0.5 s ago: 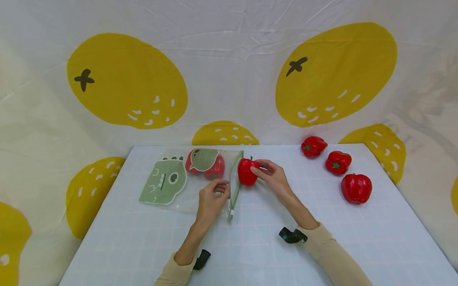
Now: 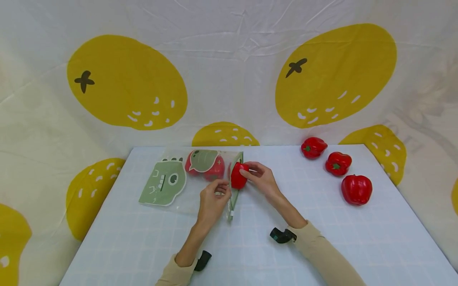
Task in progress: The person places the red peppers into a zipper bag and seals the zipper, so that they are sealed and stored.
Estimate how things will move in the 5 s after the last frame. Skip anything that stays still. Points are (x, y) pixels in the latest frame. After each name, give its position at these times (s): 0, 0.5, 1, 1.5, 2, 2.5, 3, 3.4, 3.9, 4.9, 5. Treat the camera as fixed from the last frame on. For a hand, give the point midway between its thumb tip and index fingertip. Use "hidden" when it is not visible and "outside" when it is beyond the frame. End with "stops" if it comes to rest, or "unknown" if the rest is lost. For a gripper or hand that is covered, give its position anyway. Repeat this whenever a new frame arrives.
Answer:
red bell pepper with thin stem: (238, 175) (232, 177) (227, 175) (223, 174) (219, 173) (216, 173) stops
red bell pepper: (195, 163) (195, 163) (192, 162) (186, 161) (183, 161) stops
red bell pepper: (214, 168) (212, 168) (207, 169) (200, 169) (196, 169) stops
right hand: (243, 168) (235, 170) (234, 170) (231, 172) (228, 171) (225, 170) (223, 169) (230, 171) (239, 167) (278, 151) (282, 150)

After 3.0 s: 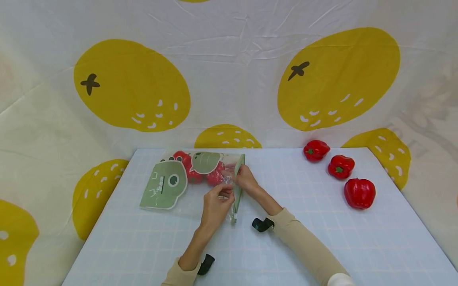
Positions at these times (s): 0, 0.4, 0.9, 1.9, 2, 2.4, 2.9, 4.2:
right hand: (225, 171) (232, 173) (241, 169) (280, 154) (284, 152) (300, 147) (312, 146) (318, 149)

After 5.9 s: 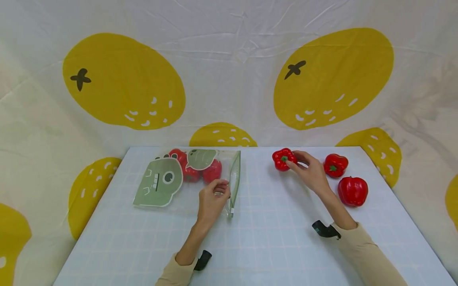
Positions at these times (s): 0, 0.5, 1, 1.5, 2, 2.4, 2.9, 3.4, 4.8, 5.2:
red bell pepper with thin stem: (211, 170) (211, 170) (211, 170) (211, 170) (211, 170) (208, 171) (202, 174) (201, 174) (194, 177) (191, 179)
small lobed red bell pepper: (284, 160) (270, 164) (254, 169) (242, 171) (233, 175) (228, 177) (222, 177) (220, 177) (217, 174) (214, 174)
red bell pepper: (191, 170) (191, 170) (191, 170) (191, 170) (191, 170) (189, 170) (185, 170) (184, 170) (178, 173) (174, 175)
right hand: (291, 157) (277, 161) (260, 167) (248, 169) (237, 172) (232, 174) (228, 175) stops

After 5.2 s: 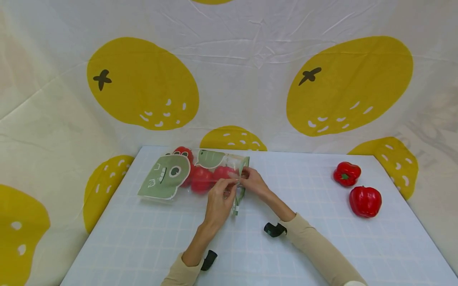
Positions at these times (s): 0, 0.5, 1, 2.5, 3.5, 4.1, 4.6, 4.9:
right hand: (235, 176) (229, 174) (230, 171) (285, 162) (341, 167) (366, 182) (373, 192) (376, 192)

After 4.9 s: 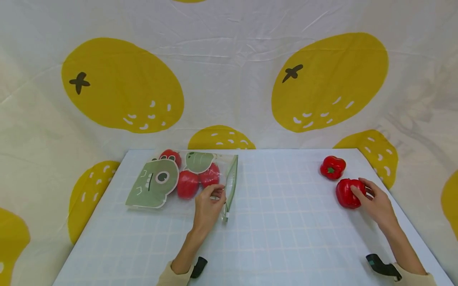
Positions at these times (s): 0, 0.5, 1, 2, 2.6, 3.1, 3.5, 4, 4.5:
large red bell pepper: (351, 193) (349, 194) (334, 188) (297, 179) (276, 176) (257, 174) (247, 174) (236, 174) (231, 175)
right hand: (360, 184) (358, 186) (344, 179) (308, 171) (285, 168) (265, 167) (254, 167) (241, 167) (236, 169)

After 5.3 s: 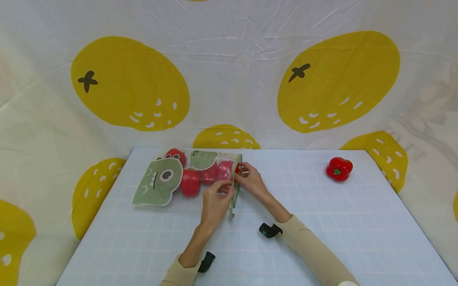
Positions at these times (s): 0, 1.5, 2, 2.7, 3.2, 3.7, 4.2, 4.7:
small lobed red bell pepper: (208, 172) (193, 165) stops
large red bell pepper: (228, 172) (210, 167) stops
right hand: (234, 170) (226, 166) (226, 168) (239, 165) (253, 165) (269, 162) (288, 159) (308, 156)

